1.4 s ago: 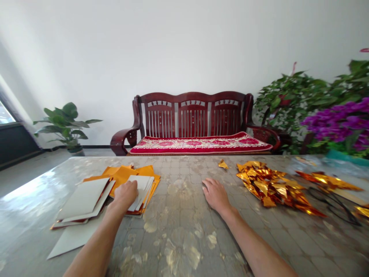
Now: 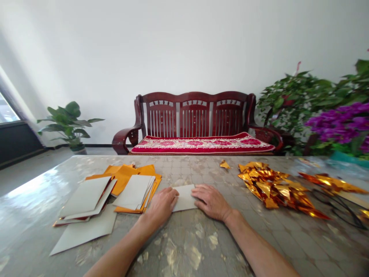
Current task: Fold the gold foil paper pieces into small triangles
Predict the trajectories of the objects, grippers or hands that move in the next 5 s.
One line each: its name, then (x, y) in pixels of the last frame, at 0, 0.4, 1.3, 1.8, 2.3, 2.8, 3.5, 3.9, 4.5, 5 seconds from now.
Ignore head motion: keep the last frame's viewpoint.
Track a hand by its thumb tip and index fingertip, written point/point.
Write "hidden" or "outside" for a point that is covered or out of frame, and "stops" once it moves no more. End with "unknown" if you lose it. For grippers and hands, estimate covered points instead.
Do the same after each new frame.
gold foil paper sheet with white back: (183, 198) (188, 190) (190, 187) (187, 187) stops
left hand: (176, 197)/(177, 198) (185, 208)/(190, 200) (186, 204)/(188, 199) (184, 196)/(184, 200) (181, 194)/(181, 200) (181, 194)/(176, 200) (179, 195)/(174, 200) (179, 195)/(175, 200) (179, 196)/(182, 189) (184, 204)/(189, 203)
right hand: (196, 202)/(191, 195) (200, 194)/(196, 194) (196, 197)/(198, 202) (194, 201)/(193, 197) (196, 193)/(197, 198) (198, 192)/(200, 198) (198, 194)/(200, 198) (198, 194)/(200, 198) stops

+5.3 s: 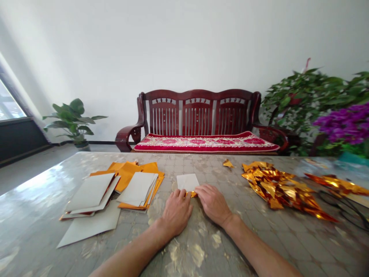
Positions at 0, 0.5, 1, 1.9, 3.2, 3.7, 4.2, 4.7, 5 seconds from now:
gold foil paper sheet with white back: (189, 185) (187, 185) (180, 189) (192, 184) (191, 191) stops
left hand: (192, 203)/(192, 199) (187, 206)/(184, 201) (193, 208)/(190, 209) (190, 202)/(195, 194) (184, 195)/(186, 198) (183, 196)/(183, 195) (183, 196)/(184, 194) (190, 206)/(192, 206) (192, 207)/(195, 204)
right hand: (199, 194)/(193, 193) (199, 201)/(191, 193) (206, 190)/(206, 188) (205, 185)/(202, 184) (201, 195)/(198, 197) (201, 195)/(199, 197) (201, 195)/(199, 196) (202, 194)/(201, 195) (198, 193)/(199, 188)

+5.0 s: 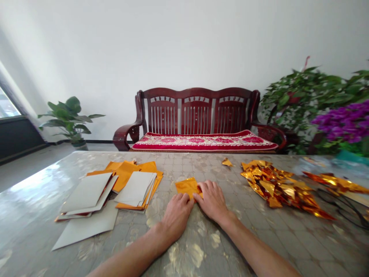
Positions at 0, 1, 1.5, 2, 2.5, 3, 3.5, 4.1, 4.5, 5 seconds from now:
gold foil paper sheet with white back: (188, 189) (189, 191) (190, 188) (190, 185) (190, 184) (189, 179) (185, 188) (191, 194) (191, 185) (191, 189)
left hand: (191, 206)/(193, 203) (186, 212)/(188, 211) (185, 204)/(187, 202) (182, 198)/(183, 198) (183, 197)/(182, 196) (180, 187)/(180, 195) (188, 199)/(193, 200) (186, 193)/(188, 185) (182, 190)/(186, 190) (187, 198)/(184, 203)
right hand: (196, 192)/(198, 187) (214, 183)/(209, 182) (203, 196)/(199, 196) (199, 192)/(200, 196) (200, 192)/(200, 196) (206, 183)/(203, 181) (191, 194)/(189, 193) (202, 189)/(195, 186) (202, 191)/(196, 189) (196, 198)/(196, 200)

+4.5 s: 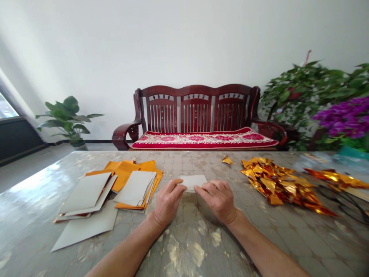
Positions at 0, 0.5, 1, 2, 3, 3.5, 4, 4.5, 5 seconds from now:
gold foil paper sheet with white back: (191, 184) (191, 188) (191, 189) (190, 190) (190, 189) stops
left hand: (182, 189)/(186, 189) (187, 197)/(184, 202) (184, 196)/(183, 200) (183, 194)/(177, 198) (181, 208)/(185, 205) (181, 207)/(183, 206) (187, 200)/(185, 186) (185, 197)/(185, 186) (187, 207)/(194, 210)
right hand: (202, 190)/(196, 188) (196, 197)/(196, 199) (198, 196)/(199, 199) (199, 194)/(198, 192) (202, 196)/(199, 202) (208, 199)/(207, 204) (205, 196)/(195, 195) (199, 197)/(192, 200) (197, 199)/(195, 201)

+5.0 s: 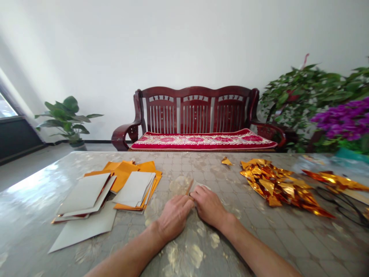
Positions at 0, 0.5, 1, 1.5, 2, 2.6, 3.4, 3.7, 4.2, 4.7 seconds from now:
gold foil paper sheet with white back: (192, 190) (193, 191) (196, 197) (193, 199) (193, 196) (193, 193) (191, 193) stops
left hand: (186, 208)/(193, 211) (190, 209)/(195, 204) (189, 204)/(191, 204) (188, 202)/(191, 202) (190, 210)/(189, 206) (187, 197)/(186, 202) (182, 196)/(181, 197) (181, 194)/(179, 198) stops
right hand: (196, 200)/(194, 202) (198, 197)/(194, 202) (205, 191)/(200, 193) (200, 201)/(198, 198) (203, 200)/(201, 201) (201, 188)/(203, 194) stops

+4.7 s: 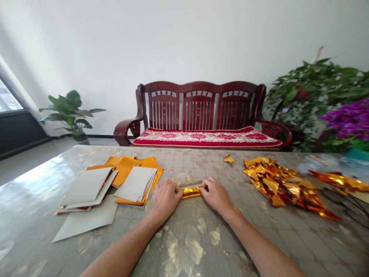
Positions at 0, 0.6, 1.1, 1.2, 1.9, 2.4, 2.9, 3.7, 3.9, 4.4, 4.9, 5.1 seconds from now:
left hand: (180, 190)/(178, 195) (180, 190)/(178, 194) (182, 189)/(183, 190) (184, 190)/(184, 191) (193, 206)/(194, 201) (188, 208)/(189, 201) (196, 217)/(197, 204) (186, 202)/(193, 202) (185, 201)/(192, 201) (188, 199)/(188, 201) (186, 195)/(189, 197) (180, 195)/(190, 194)
right hand: (203, 187)/(204, 191) (203, 187)/(204, 190) (202, 187)/(204, 189) (202, 187)/(203, 189) (199, 187)/(203, 186) (200, 187)/(203, 185) (204, 185)/(205, 184) (195, 198)/(194, 199) (195, 197)/(196, 201) (194, 194)/(196, 199) (195, 194)/(195, 197) (196, 194)/(195, 196)

